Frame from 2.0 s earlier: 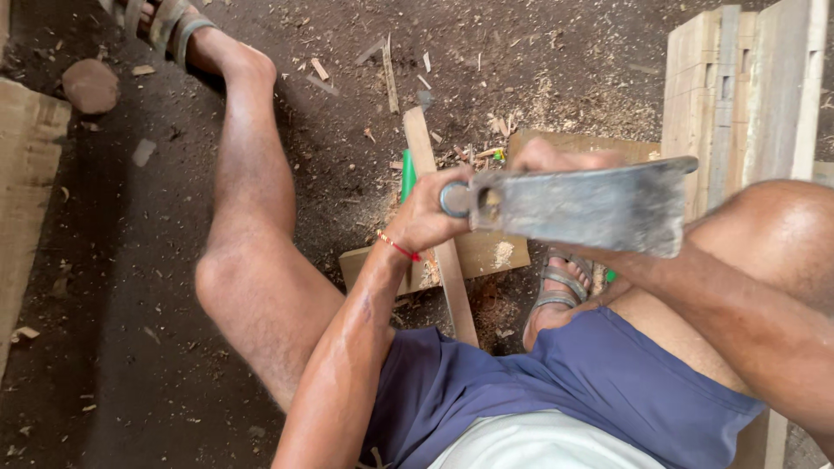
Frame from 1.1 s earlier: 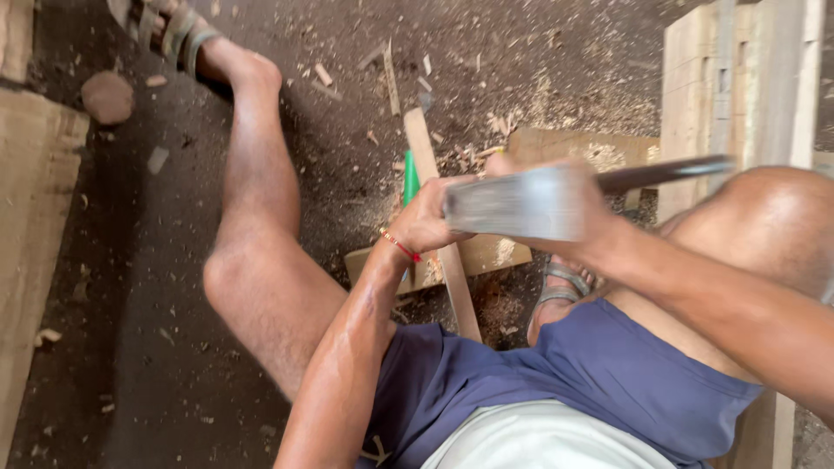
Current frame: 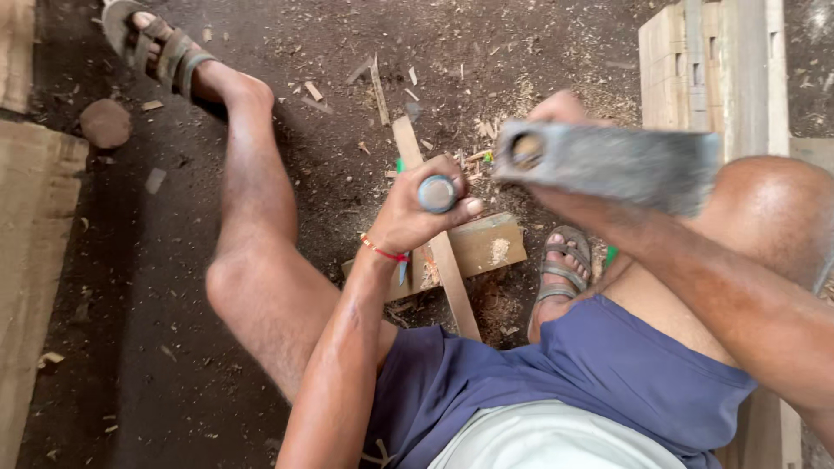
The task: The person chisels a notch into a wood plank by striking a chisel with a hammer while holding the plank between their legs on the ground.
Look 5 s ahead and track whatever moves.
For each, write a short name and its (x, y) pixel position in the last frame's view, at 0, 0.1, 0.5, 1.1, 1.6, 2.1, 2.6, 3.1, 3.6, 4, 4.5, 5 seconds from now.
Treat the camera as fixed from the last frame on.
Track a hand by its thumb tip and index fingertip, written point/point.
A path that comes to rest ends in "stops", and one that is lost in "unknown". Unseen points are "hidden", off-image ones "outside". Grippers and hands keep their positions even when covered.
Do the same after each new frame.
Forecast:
steel adze hammer with dark handle: (599, 163) (631, 130) (627, 101) (520, 229) (501, 235) (503, 231) (662, 135) (680, 96) (686, 100) (684, 101) (673, 105) (672, 108)
wide chisel with green handle: (437, 195) (445, 192) (454, 199) (449, 219) (435, 225) (424, 230) (407, 172) (411, 229) stops
left hand: (480, 209)/(461, 195) (487, 210)/(465, 196) (488, 220)/(470, 203) (467, 241)/(471, 224) (476, 248)/(478, 223) (451, 254)/(448, 233) (422, 194)/(408, 153) (432, 236)/(421, 226) stops
right hand: (504, 161)/(517, 150) (517, 146)/(534, 125) (530, 144)/(544, 142) (477, 227)/(492, 203) (459, 227)/(473, 220) (460, 243)/(465, 234) (559, 147)/(578, 138) (575, 105)/(593, 95) (578, 113)/(596, 97) (573, 116)/(589, 105) (566, 123)/(582, 111) (565, 126)/(579, 116)

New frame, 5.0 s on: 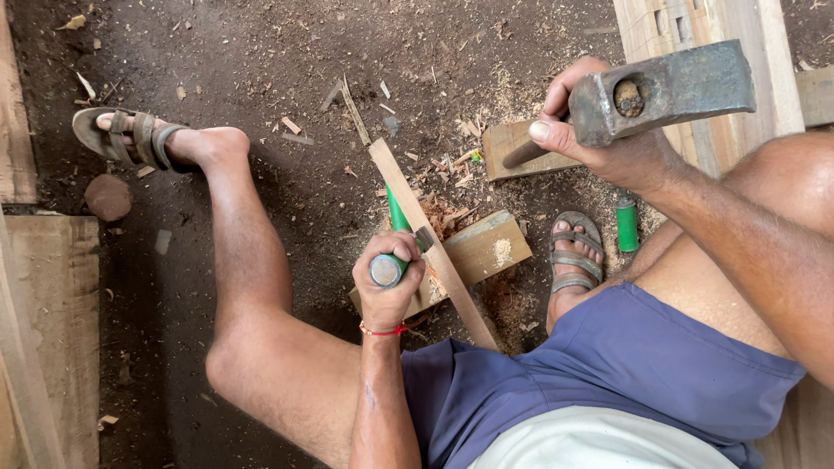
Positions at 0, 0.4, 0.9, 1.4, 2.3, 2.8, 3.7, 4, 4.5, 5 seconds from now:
steel adze hammer with dark handle: (655, 92) (636, 117) (614, 151) (604, 154) (590, 174) (434, 248) (449, 240) (435, 245) (462, 271) (430, 249)
left hand: (421, 265)/(407, 258) (417, 260)/(404, 252) (418, 260)/(406, 252) (418, 260)/(406, 252) (425, 259)/(413, 250) (434, 255)/(412, 221) (441, 251)/(419, 221) (437, 244)/(423, 222) (434, 251)/(425, 233) (439, 226)/(431, 221)
right hand: (536, 132)/(551, 116) (518, 161)/(536, 141) (505, 195)/(516, 174) (497, 200)/(503, 176) (485, 215)/(495, 194) (429, 219)/(431, 204) (432, 233)/(448, 218) (438, 226)/(452, 217) (432, 253)/(447, 231) (442, 221)/(446, 214)

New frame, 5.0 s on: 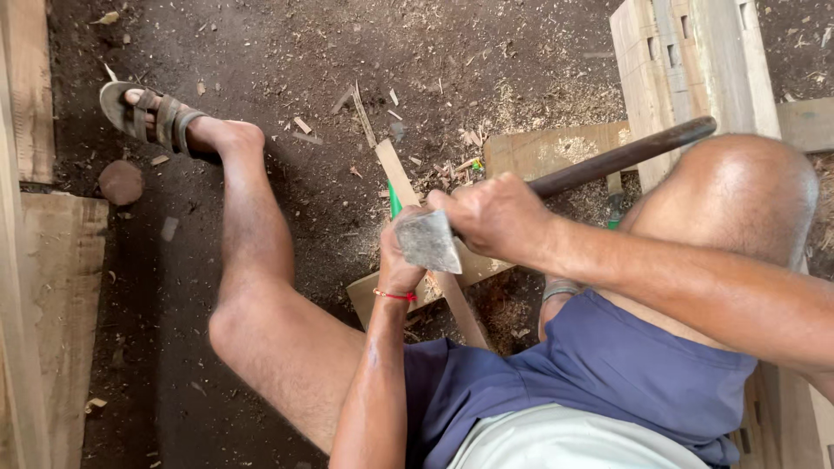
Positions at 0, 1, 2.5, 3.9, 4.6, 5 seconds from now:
steel adze hammer with dark handle: (437, 237) (568, 133) (433, 222) (589, 100) (583, 103) (573, 112)
wide chisel with green handle: hidden (384, 225) hidden (364, 243) (390, 262) (395, 259)
left hand: (444, 222)/(436, 217) (414, 229)/(399, 217) (429, 219)/(421, 210) (401, 235)/(377, 232) (415, 262)/(401, 255) (419, 260)/(406, 252)
right hand: (449, 211)/(453, 205) (478, 192)/(483, 171) (416, 220)/(417, 187) (481, 151)/(496, 119) (494, 166)/(507, 143) (496, 175)/(505, 147)

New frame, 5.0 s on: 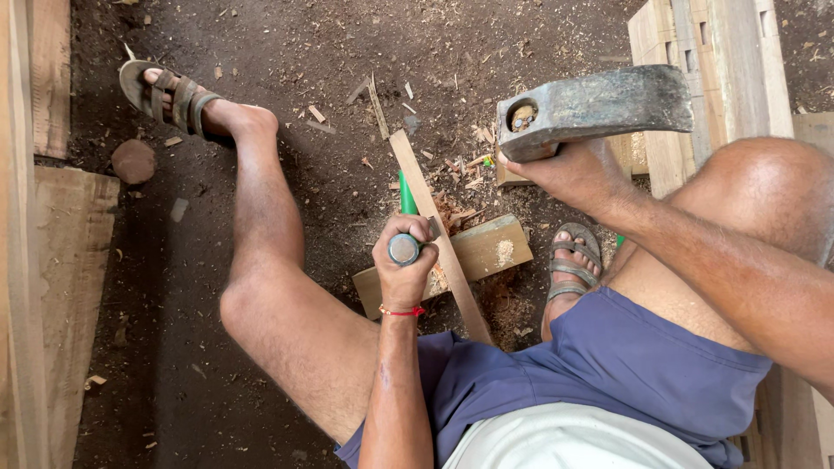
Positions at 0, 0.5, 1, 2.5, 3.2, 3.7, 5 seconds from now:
steel adze hammer with dark handle: (589, 108) (562, 138) (441, 229) (512, 257) (536, 178) (467, 235) (526, 172)
wide chisel with green handle: (408, 246) (408, 242) hidden (429, 235) (408, 233) stops
left hand: (432, 249)/(420, 239) (432, 244)/(420, 234) (438, 221)/(425, 210) (451, 223)/(437, 214) (435, 234)/(421, 222) (445, 223)/(431, 217) (436, 230)/(424, 218)
right hand: (511, 168)/(521, 141) (498, 189)/(499, 161) (432, 222)/(434, 202) (464, 237)/(465, 208) (479, 197)/(474, 171) (450, 225)/(455, 204) (475, 199)/(470, 183)

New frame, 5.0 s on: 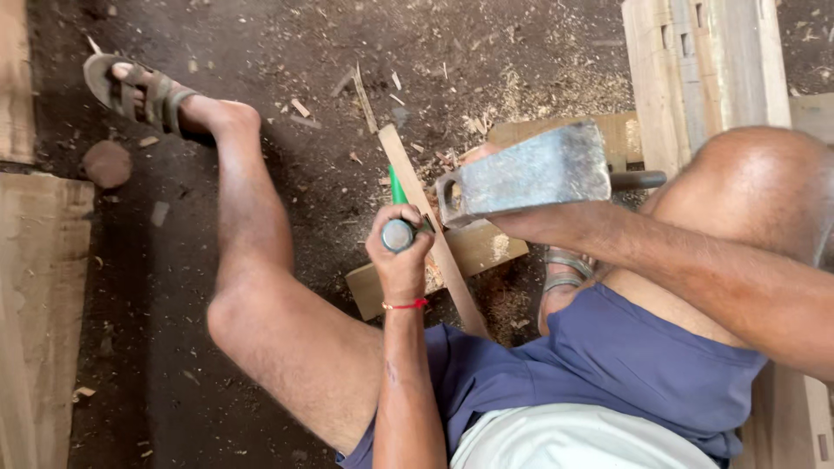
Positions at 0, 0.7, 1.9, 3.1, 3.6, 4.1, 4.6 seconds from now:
steel adze hammer with dark handle: (524, 175) (463, 247) (490, 242) (547, 142) (509, 222) (449, 244) (581, 167)
wide chisel with green handle: (401, 233) (401, 238) hidden (396, 225) (409, 222) (390, 207) (371, 192)
left hand: (431, 232)/(418, 220) (446, 230)/(432, 219) (454, 224)/(447, 216) (430, 227)/(417, 219) (449, 222)/(437, 213) (445, 224)/(437, 215) (404, 184)/(378, 173)
right hand: (472, 203)/(466, 188) (444, 240)/(438, 210) (446, 223)/(441, 207) (489, 203)/(492, 175) (455, 223)/(453, 197) (440, 218)/(443, 203) (482, 180)/(497, 169)

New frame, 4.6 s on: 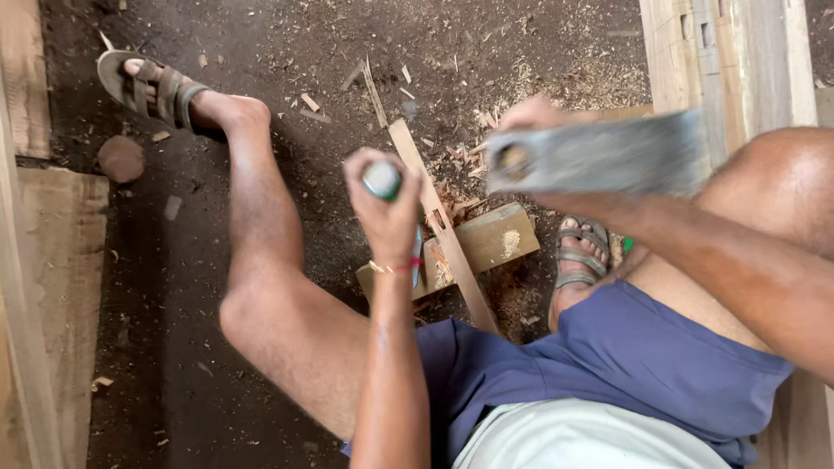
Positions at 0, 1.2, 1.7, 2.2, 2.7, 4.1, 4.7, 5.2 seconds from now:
steel adze hammer with dark handle: (593, 155) (686, 48) (699, 46) (679, 49) (659, 44) (541, 218) (591, 71) (567, 106)
wide chisel with green handle: (383, 181) (366, 193) stops
narrow chisel with green handle: (418, 250) (416, 207) (378, 190) (385, 212) (388, 216) (436, 218) (370, 227) (412, 240)
left hand: (415, 176)/(390, 165) (414, 214)/(400, 210) (400, 188)/(379, 175) (416, 194)/(395, 192) (423, 203)/(406, 203) (462, 231)/(456, 200) (398, 203)/(376, 206) (437, 220)/(421, 219)
right hand: (493, 170)/(508, 158) (573, 71)/(591, 60) (582, 71)/(595, 59) (570, 82)/(586, 64) (558, 84)/(574, 62) (499, 252)/(486, 169) (497, 142)/(515, 117) (479, 161)/(495, 132)

